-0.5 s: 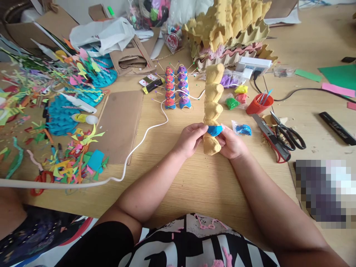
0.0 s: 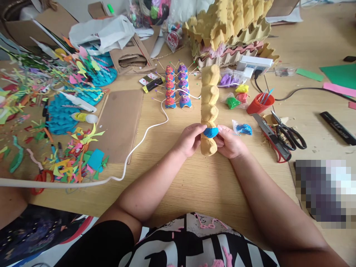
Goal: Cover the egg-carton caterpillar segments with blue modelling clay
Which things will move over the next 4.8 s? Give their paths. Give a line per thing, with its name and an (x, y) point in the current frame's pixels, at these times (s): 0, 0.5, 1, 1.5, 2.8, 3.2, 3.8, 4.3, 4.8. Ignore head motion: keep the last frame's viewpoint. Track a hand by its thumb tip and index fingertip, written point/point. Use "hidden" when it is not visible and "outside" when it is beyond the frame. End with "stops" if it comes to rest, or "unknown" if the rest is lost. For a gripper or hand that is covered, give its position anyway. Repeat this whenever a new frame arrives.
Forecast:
left hand: (208, 122)/(208, 129) (205, 122)/(209, 128) (206, 121)/(208, 129) (214, 124)/(210, 130) (207, 123)/(213, 132) (210, 124)/(212, 130) (212, 124)/(211, 130) (212, 126)/(212, 129) (214, 128)/(213, 130)
right hand: (218, 126)/(218, 137) (217, 126)/(217, 137) (217, 126)/(217, 136) (222, 120)/(221, 133) stops

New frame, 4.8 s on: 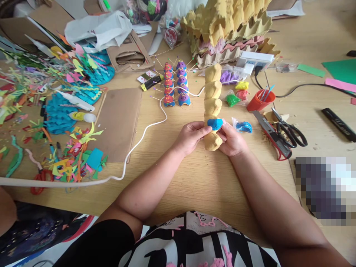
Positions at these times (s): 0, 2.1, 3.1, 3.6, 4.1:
left hand: (213, 126)/(213, 128) (210, 126)/(210, 131) (210, 126)/(208, 132) stops

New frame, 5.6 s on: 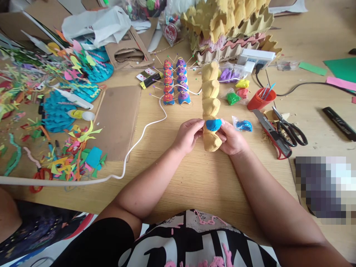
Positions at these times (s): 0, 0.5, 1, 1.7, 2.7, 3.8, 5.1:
yellow egg-carton strip with blue clay patch: (211, 107) (209, 108) (208, 108) (208, 106) (206, 106) (202, 104) (205, 104)
left hand: (207, 117)/(203, 125) (206, 119)/(202, 127) (206, 120)/(201, 131) (203, 110)/(206, 120) (200, 109)/(206, 120) (200, 110)/(203, 118) (199, 117)/(205, 118)
right hand: (220, 118)/(219, 131) (218, 119)/(218, 131) (218, 119)/(217, 131) (217, 120)/(216, 132) (214, 117)/(215, 132) (217, 115)/(213, 125) (214, 120)/(212, 127)

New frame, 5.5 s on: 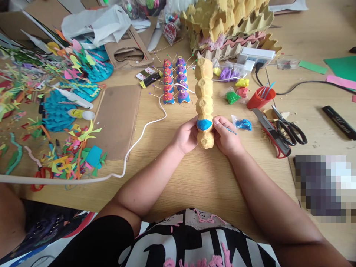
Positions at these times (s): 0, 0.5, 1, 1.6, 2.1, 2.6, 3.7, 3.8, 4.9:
right hand: (214, 118)/(212, 127) (214, 117)/(213, 129) (211, 119)/(215, 126) (209, 120)/(212, 129) (208, 121)/(208, 130) (206, 123)/(208, 128) (206, 124)/(209, 128) (207, 124)/(209, 128) (211, 124)/(213, 130)

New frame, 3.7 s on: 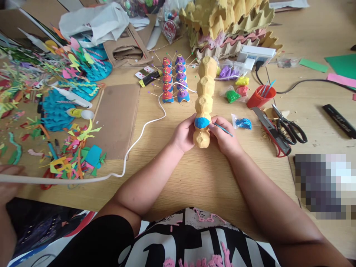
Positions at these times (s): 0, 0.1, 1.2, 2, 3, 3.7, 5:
yellow egg-carton strip with blue clay patch: (205, 102) (205, 102) (207, 102) (209, 100) (210, 99) (207, 96) (218, 92)
left hand: (197, 111)/(202, 116) (196, 112)/(201, 116) (199, 113)/(204, 118) (200, 114)/(205, 116) (203, 111)/(205, 120) (200, 107)/(200, 120) (207, 116)/(200, 130)
right hand: (205, 123)/(209, 127) (206, 123)/(208, 127) (210, 123)/(212, 129) (213, 118)/(212, 128) (213, 119)/(211, 128) (210, 123)/(207, 123) (207, 126)/(207, 122)

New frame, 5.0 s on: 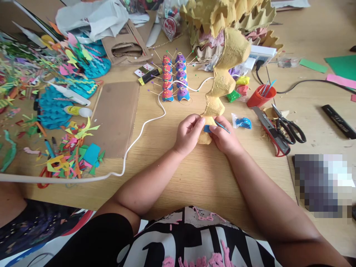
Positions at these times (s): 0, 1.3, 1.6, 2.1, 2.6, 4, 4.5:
yellow egg-carton strip with blue clay patch: (219, 90) (212, 90) (210, 90) (211, 89) (211, 89) (211, 91) (209, 97)
left hand: (207, 115)/(201, 129) (202, 112)/(197, 124) (202, 111)/(197, 123) (202, 111)/(198, 123) (202, 111)/(197, 124) (204, 108)/(199, 122) (199, 104)/(204, 120)
right hand: (207, 125)/(207, 122) (210, 123)/(209, 121) (213, 120)/(208, 121) (213, 121)/(209, 121) (212, 122)/(210, 121) (216, 116)/(211, 122) (216, 117)/(212, 125)

